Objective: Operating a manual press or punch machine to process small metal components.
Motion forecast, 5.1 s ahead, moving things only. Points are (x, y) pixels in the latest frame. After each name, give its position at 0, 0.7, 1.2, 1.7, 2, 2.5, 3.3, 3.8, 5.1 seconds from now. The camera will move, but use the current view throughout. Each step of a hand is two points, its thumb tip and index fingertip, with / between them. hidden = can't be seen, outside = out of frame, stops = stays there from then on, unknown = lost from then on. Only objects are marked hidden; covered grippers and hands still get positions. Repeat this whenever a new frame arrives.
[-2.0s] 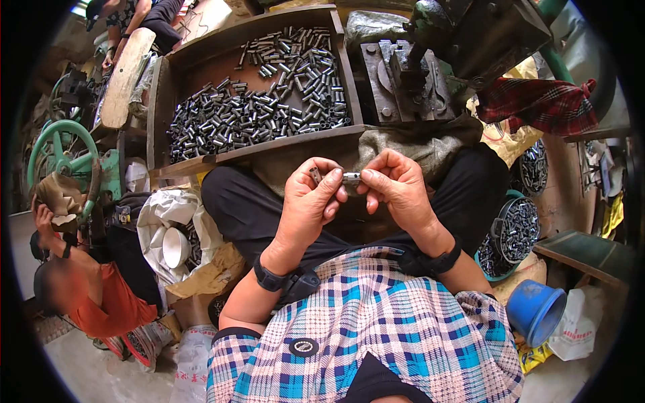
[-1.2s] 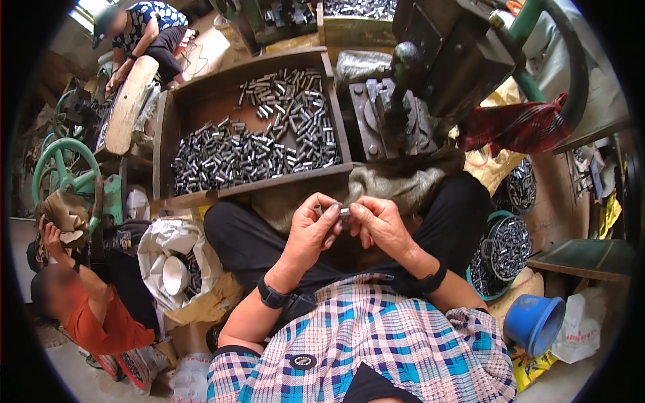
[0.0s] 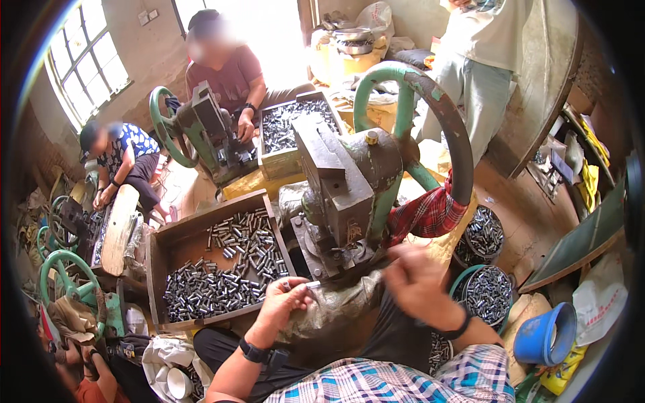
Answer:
green press handwheel: (411, 136) (412, 129) (420, 123) (427, 139) (429, 139) (432, 142) (438, 147) (399, 146) (304, 144)
red plaid cloth: (428, 215) (447, 209) (443, 180) (461, 210) (468, 197) (473, 202) (479, 210) (437, 198) (406, 222)
small metal sleeve with pin: (311, 285) (308, 234) (314, 239) hidden hidden hidden hidden hidden hidden
small metal sleeve with pin: (286, 286) (293, 256) (296, 239) (305, 237) (312, 243) (312, 240) hidden hidden hidden
left hand: (305, 285)/(308, 282) (302, 237)/(303, 235) (309, 240)/(311, 237) (314, 239)/(315, 239) (309, 245)/(307, 245) (307, 242)/(311, 237) (314, 239)/(314, 238) (259, 294)/(256, 286) (260, 284)/(262, 283)
right hand: (390, 271)/(401, 257) (463, 195)/(473, 178) (464, 136)/(452, 114) (454, 214)/(466, 188) (483, 190)/(490, 165) unknown

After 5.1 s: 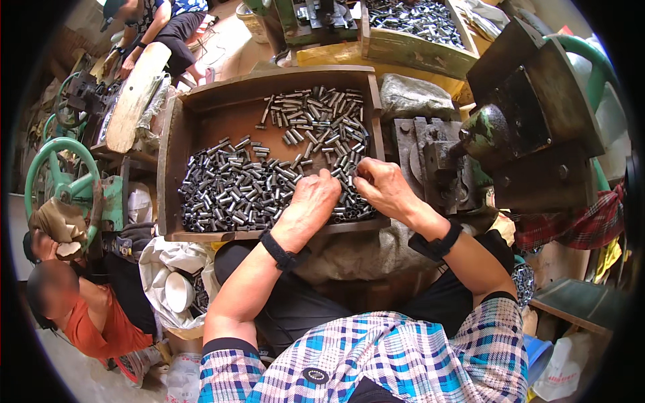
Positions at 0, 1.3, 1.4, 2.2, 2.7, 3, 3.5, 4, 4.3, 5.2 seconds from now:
small metal sleeve: hidden (356, 190) (356, 190) (293, 154) (289, 154) (302, 151) (301, 151) (343, 177) (355, 184) (357, 184)
small metal pin: hidden (363, 199) (362, 199) (407, 149) hidden hidden hidden hidden hidden hidden
left hand: (324, 192)/(327, 190) (356, 184)/(352, 183) (357, 185)/(353, 183) (287, 155)/(290, 153) (286, 155)/(289, 154) (296, 158)/(298, 156) (295, 157)/(297, 155) (338, 174)/(342, 169) (348, 181)/(353, 177) (350, 184)/(354, 179)
right hand: (360, 179)/(364, 175) (368, 196)/(365, 205) (368, 196)/(365, 204) (395, 163)/(403, 146) (366, 159)/(369, 157) (352, 147)/(351, 144) (350, 159)/(349, 156) (364, 177)/(365, 178) (369, 182)/(367, 179) (379, 182)/(378, 178)

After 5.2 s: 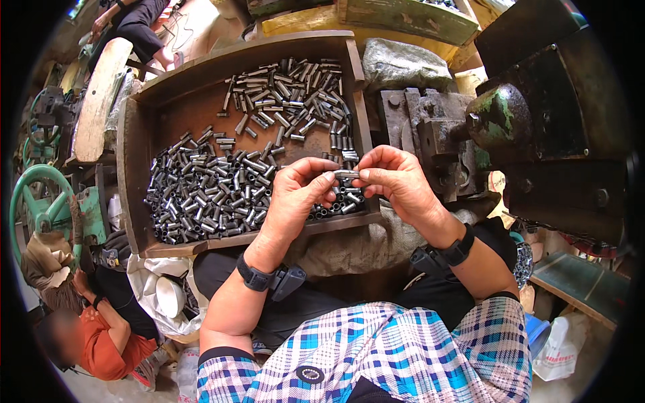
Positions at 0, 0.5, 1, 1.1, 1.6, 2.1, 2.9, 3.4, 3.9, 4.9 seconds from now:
small metal sleeve: (340, 174) (345, 181) (347, 183) (348, 185) (355, 192) (351, 188) (350, 189) (345, 181) (345, 180) (354, 197)
small metal pin: (353, 174) (356, 182) (359, 183) (359, 185) (365, 192) (359, 189) (360, 190) (357, 181) (356, 181) (364, 196)
left hand: (331, 175)/(335, 167) (335, 182)/(339, 174) (335, 183)/(336, 178) (337, 186)/(337, 181) (344, 194)/(346, 190) (342, 188)/(344, 185) (346, 189)/(349, 185) (337, 178)/(344, 172) (336, 178)/(338, 178) (346, 198)/(348, 195)
right hand: (365, 171)/(365, 165) (367, 182)/(367, 174) (370, 183)/(370, 174) (370, 184)/(370, 175) (372, 188)/(370, 181) (368, 186)/(364, 182) (368, 187)/(365, 185) (366, 179)/(364, 176) (366, 182)/(364, 180) (373, 193)/(373, 194)

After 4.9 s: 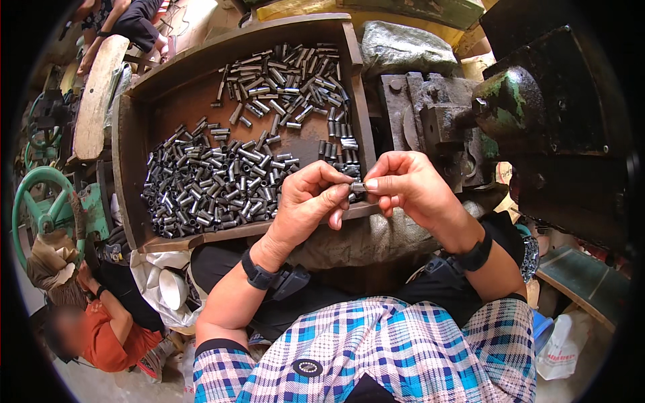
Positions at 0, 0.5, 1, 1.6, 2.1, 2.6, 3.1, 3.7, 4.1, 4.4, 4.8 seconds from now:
small metal sleeve: (352, 187) (352, 182) (317, 156) (250, 136) (243, 135) (235, 135) (306, 150) (335, 162) (339, 163) (344, 168) (349, 184)
small metal pin: (362, 186) (361, 183) (380, 166) hidden hidden hidden hidden hidden hidden hidden hidden
small metal pin: hidden hidden hidden hidden hidden hidden (322, 151) (346, 159) (352, 162) (354, 166) hidden
left hand: (343, 189)/(346, 186) (343, 183)/(345, 177) (311, 154)/(314, 149) (243, 139)/(245, 135) unknown
right hand: (371, 184)/(372, 184) (369, 180)/(368, 180) (390, 151)/(385, 157) (341, 141)/(339, 138) (308, 126)/(308, 125) (293, 129)/(289, 126) (331, 157)/(330, 153) (354, 149)/(350, 157) (359, 146)/(353, 156) (357, 149)/(354, 161) (354, 165)/(357, 177)

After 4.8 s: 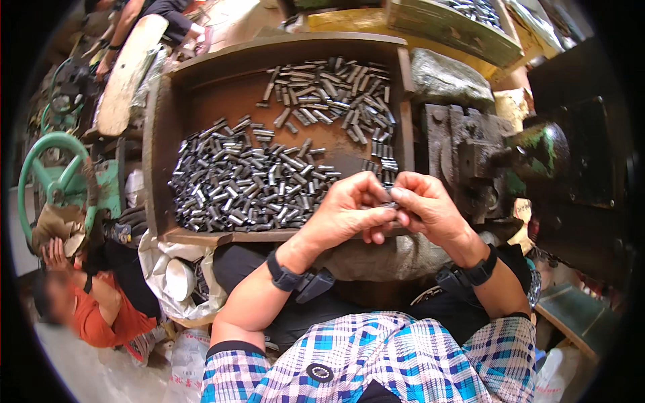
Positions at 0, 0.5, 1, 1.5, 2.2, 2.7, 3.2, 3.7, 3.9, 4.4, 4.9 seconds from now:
small metal sleeve: (389, 205) (352, 168) hidden hidden hidden (371, 181) (375, 184) (370, 182) (370, 181) (375, 188) (367, 185)
small metal sleeve: hidden hidden hidden hidden (368, 188) (384, 188) (388, 191) (389, 194) stops
left hand: (390, 208)/(384, 199) (351, 172)/(355, 157) (281, 149)/(279, 142) (353, 178)/(348, 162) (374, 194)/(372, 184) (381, 197)/(380, 188) (381, 195)/(382, 187) (379, 192)/(380, 188) (378, 190)/(380, 188) (384, 198)/(384, 192) (379, 192)/(382, 188)
right hand: (396, 187)/(397, 199) (362, 166)/(367, 168) (336, 161)/(337, 156) (387, 196)/(395, 194) (407, 186)/(405, 185) (410, 188)/(412, 184) (413, 189)/(411, 184) (410, 190)/(410, 185) (410, 190)/(411, 185) (410, 192)/(412, 187) (405, 193)/(401, 206)

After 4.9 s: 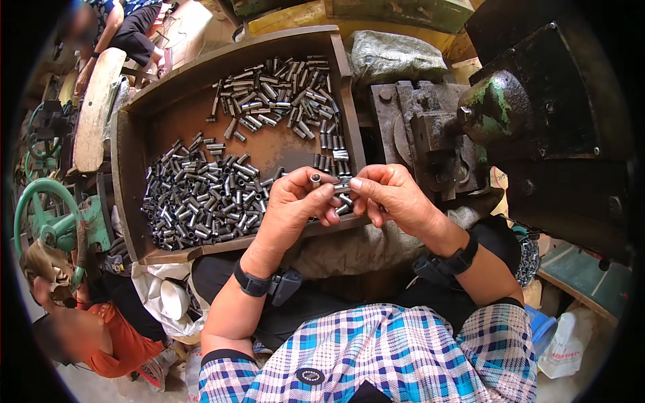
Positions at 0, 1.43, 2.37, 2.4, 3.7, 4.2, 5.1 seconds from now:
red plaid cloth: (590, 237) (590, 237) (585, 221) (581, 213) (621, 205) (620, 207) (619, 211)
small metal sleeve: (315, 180) hidden hidden hidden (389, 123) (375, 135) (407, 137)
small metal sleeve: (341, 188) hidden (371, 176) (374, 170) (410, 136) hidden hidden
left hand: (328, 185)/(332, 180) (307, 240)/(309, 224) (359, 183)/(357, 176) (362, 175)/(360, 168) (409, 136)/(407, 132) (387, 143)/(385, 139) (403, 137)/(404, 132)
right hand: (355, 181)/(355, 195) (494, 295)/(490, 292) (592, 247)/(601, 225) (593, 231)/(600, 211) unknown

